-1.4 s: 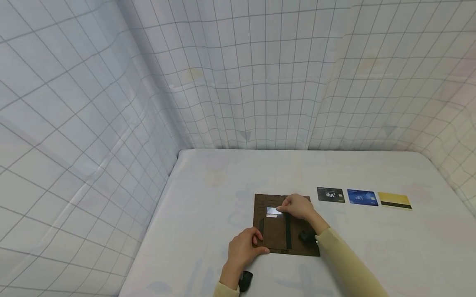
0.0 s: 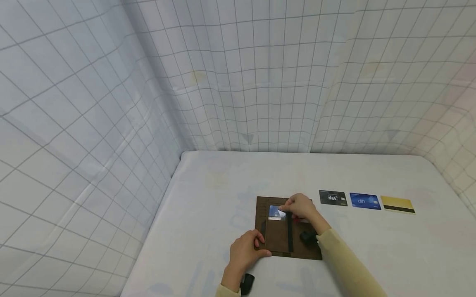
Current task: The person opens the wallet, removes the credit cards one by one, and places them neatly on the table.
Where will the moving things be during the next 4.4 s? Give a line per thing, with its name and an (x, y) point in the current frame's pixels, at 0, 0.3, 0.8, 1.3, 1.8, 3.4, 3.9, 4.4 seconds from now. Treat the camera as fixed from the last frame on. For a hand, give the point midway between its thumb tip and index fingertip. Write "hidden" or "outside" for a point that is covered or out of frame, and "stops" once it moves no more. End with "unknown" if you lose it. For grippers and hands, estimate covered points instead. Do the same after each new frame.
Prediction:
blue VIP card: (277, 212) (277, 212) (277, 212) (277, 210) (278, 210) (282, 206) (284, 205) (286, 204)
right hand: (275, 209) (275, 208) (274, 213) (274, 208) (273, 208) (286, 202) (289, 203) (291, 204)

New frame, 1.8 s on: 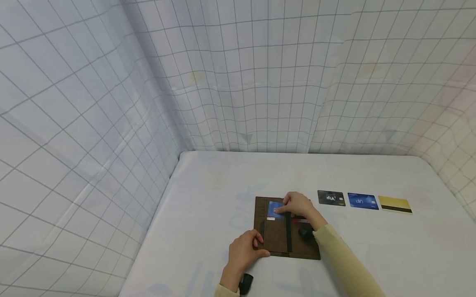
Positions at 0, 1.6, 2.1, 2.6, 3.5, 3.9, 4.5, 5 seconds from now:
blue VIP card: (277, 210) (280, 205) (282, 205) (284, 204) (290, 201) (295, 200) (311, 198) (327, 202)
right hand: (272, 208) (284, 201) (288, 203) (290, 204) (294, 201) (299, 201) (316, 201) (330, 206)

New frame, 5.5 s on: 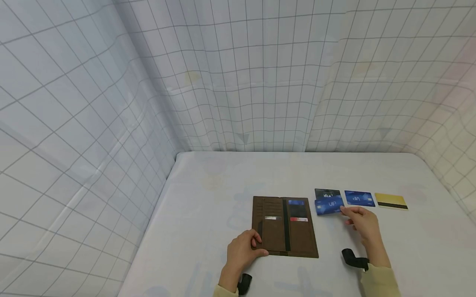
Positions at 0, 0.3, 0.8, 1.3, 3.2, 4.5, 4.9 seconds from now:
blue VIP card: (329, 205) (331, 208) (332, 213) stops
right hand: (333, 209) (335, 213) (338, 220) (339, 222) (340, 221) (277, 215) (274, 216)

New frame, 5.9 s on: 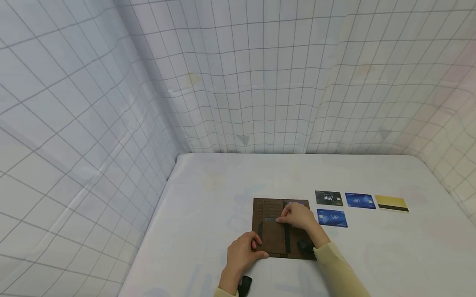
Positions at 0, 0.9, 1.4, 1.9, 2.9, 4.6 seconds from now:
right hand: (272, 219) (272, 219) (270, 218) (270, 219) (270, 217) (272, 206)

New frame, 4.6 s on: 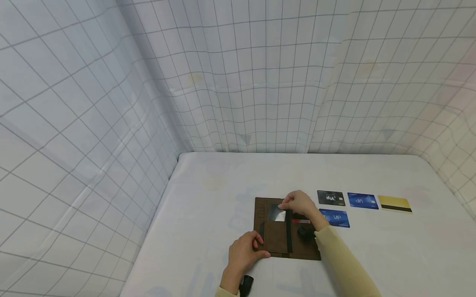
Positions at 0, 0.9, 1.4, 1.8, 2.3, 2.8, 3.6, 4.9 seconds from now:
plain black card: (277, 213) (281, 208) (283, 209) (285, 208) (289, 204) (306, 198) (348, 202) (367, 217)
right hand: (274, 206) (284, 204) (288, 206) (289, 205) (292, 203) (311, 199) (352, 205) (372, 222)

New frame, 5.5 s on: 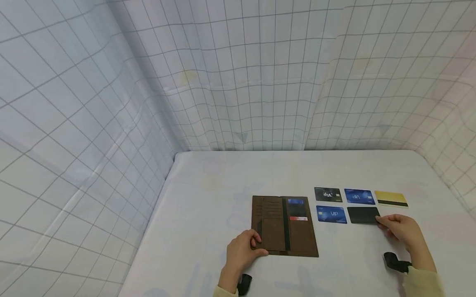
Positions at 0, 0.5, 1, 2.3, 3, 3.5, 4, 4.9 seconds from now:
right hand: (370, 220) (370, 221) (370, 221) (367, 215) (326, 202) (299, 203) (297, 202) (293, 203)

